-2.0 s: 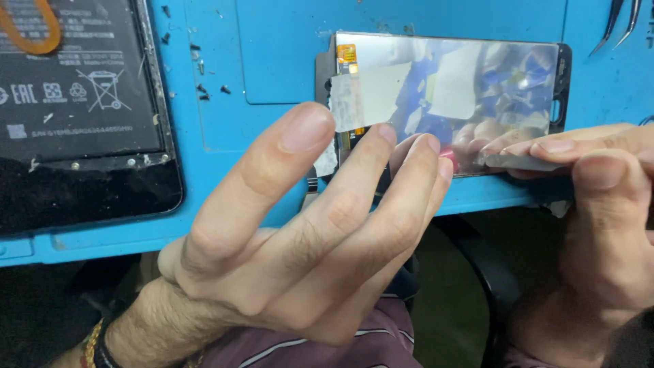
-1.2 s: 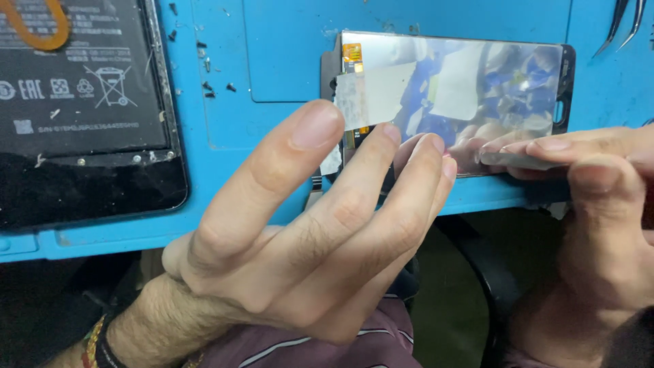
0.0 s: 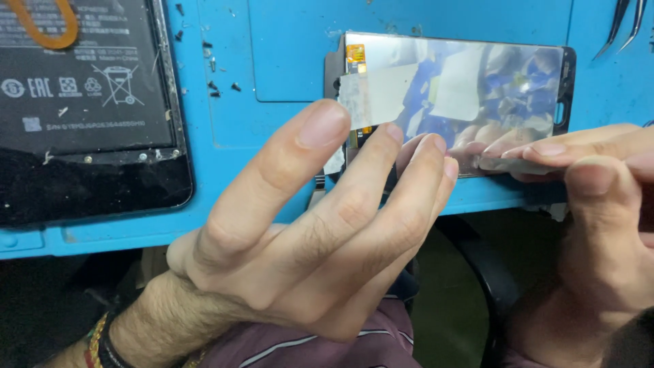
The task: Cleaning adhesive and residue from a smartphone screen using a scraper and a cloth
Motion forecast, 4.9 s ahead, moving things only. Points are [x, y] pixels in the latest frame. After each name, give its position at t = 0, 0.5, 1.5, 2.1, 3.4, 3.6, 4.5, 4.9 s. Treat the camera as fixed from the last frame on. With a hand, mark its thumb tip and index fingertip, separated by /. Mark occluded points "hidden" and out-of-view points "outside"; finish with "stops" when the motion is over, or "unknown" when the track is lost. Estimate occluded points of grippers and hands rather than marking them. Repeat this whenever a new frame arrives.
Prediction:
smartphone screen panel with taped flex cables: hidden hidden [456, 105] [455, 107] [432, 99] [434, 100] [468, 97] [475, 102]
thin metal scraper: [544, 168] [543, 168] [529, 178] [531, 179] [480, 157] [485, 159] [628, 153] [574, 180]
right hand: [584, 163]/[541, 163] [595, 157]/[549, 162] [573, 172]/[546, 172] [575, 174]/[585, 173] [515, 151]/[492, 158] [513, 154]/[517, 156] outside/[612, 146] [602, 173]/[636, 163]

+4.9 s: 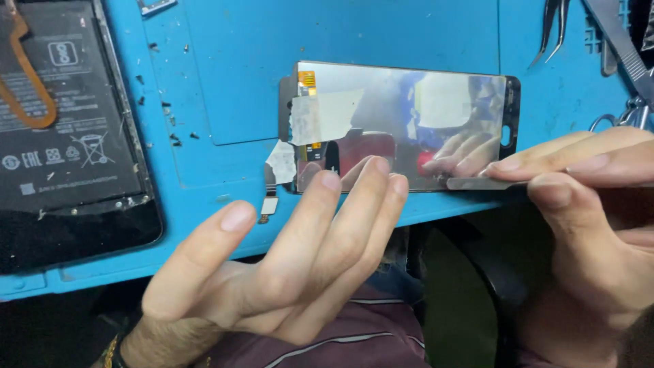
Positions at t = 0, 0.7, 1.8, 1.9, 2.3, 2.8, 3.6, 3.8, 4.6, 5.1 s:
smartphone screen panel with taped flex cables: [401, 129] [404, 126] [404, 126] [404, 126] [404, 127] [400, 126] [401, 127] [402, 132] [387, 177] [377, 146]
thin metal scraper: [523, 184] [514, 179] [524, 150] [524, 152] [519, 152] [519, 143] [522, 141] [524, 145] [536, 166] [522, 148]
left hand: [390, 242]/[394, 169] [390, 221]/[394, 168] [385, 219]/[396, 165] [385, 218]/[396, 164] [390, 224]/[399, 168] [385, 226]/[397, 170] [383, 230]/[396, 170] [377, 258]/[398, 171] [361, 242]/[377, 234] [353, 270]/[373, 189]
right hand: [546, 177]/[577, 164] [529, 169]/[570, 162] [531, 130]/[567, 139] [524, 133]/[562, 143] [528, 130]/[561, 139] [541, 123]/[568, 135] [543, 118]/[568, 135] [534, 125]/[566, 144] [577, 150]/[522, 159] [546, 130]/[519, 142]

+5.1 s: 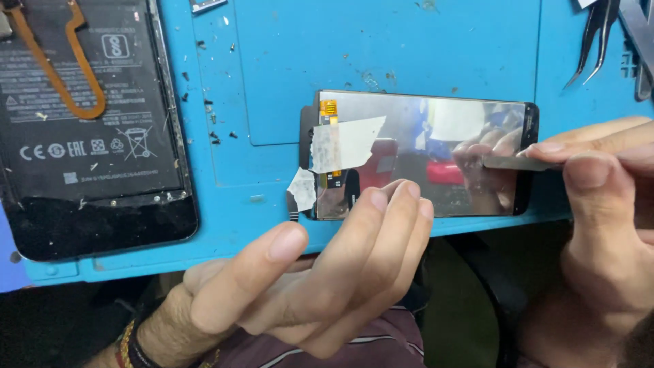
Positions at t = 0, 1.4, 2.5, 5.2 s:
smartphone screen panel with taped flex cables: [422, 155] [346, 264] [385, 212] hidden
thin metal scraper: [557, 166] [547, 143] [540, 161] [559, 132]
left hand: [393, 276]/[413, 197] outside [368, 317]/[340, 302] unknown
right hand: [585, 150]/[553, 159] [573, 150]/[537, 136] [571, 179]/[530, 159] [595, 117]/[559, 126]

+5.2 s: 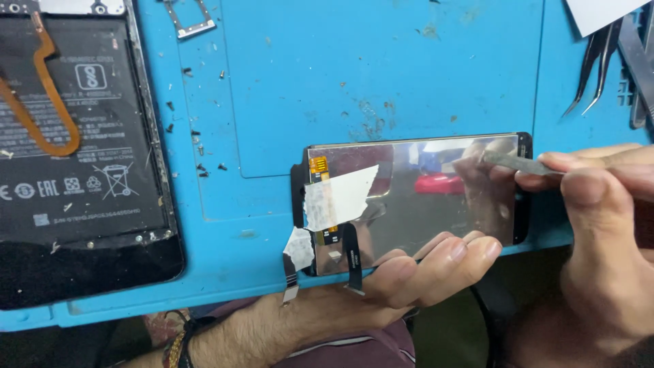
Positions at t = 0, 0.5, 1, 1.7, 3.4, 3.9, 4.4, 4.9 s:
thin metal scraper: [557, 172] [624, 178] [631, 223] [597, 149] [589, 162] stops
right hand: [596, 168]/[558, 169] outside/[620, 172] [606, 261]/[624, 213] [606, 162]/[648, 133] unknown

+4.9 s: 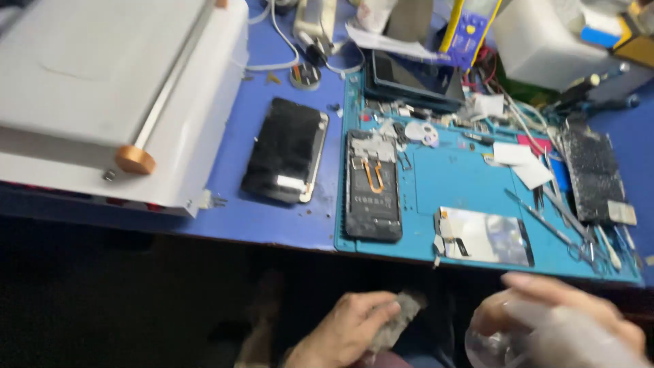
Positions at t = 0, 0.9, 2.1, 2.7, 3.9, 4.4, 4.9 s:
clear plastic spray bottle: [516, 332] [434, 367] [422, 363] [420, 364] hidden hidden hidden
gray cleaning cloth: [396, 320] [403, 312] [400, 306] [399, 306] [379, 303] [374, 304] [375, 309]
left hand: [396, 307]/[394, 323] [392, 302]/[395, 325] [390, 303]/[410, 303] [389, 303]/[409, 300] [369, 278]/[378, 287] [364, 283]/[378, 279] [372, 286]/[381, 288]
right hand: outside/[468, 297] outside/[425, 321] [441, 366]/[414, 333] outside/[404, 348] unknown

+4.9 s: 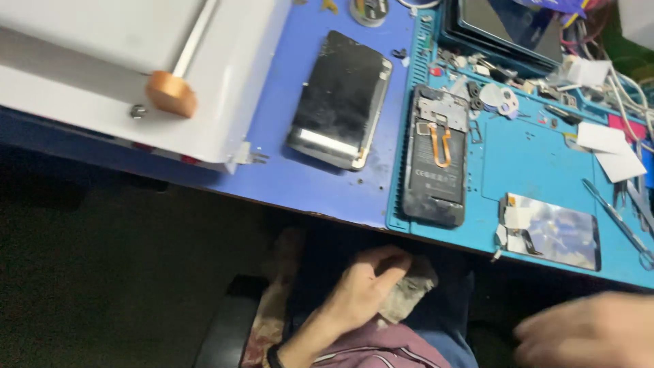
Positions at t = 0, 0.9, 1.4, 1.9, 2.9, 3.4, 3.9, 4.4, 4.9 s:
smartphone screen panel with taped flex cables: [550, 232] [550, 232] [550, 232] [534, 232] stops
gray cleaning cloth: [407, 289] [499, 319] [556, 350] outside [618, 268] [612, 249] [621, 275] [616, 240] [616, 231]
left hand: [408, 265]/[416, 268] [507, 292]/[497, 296] [519, 335]/[506, 333] [608, 284]/[618, 272] [607, 256]/[602, 253] stops

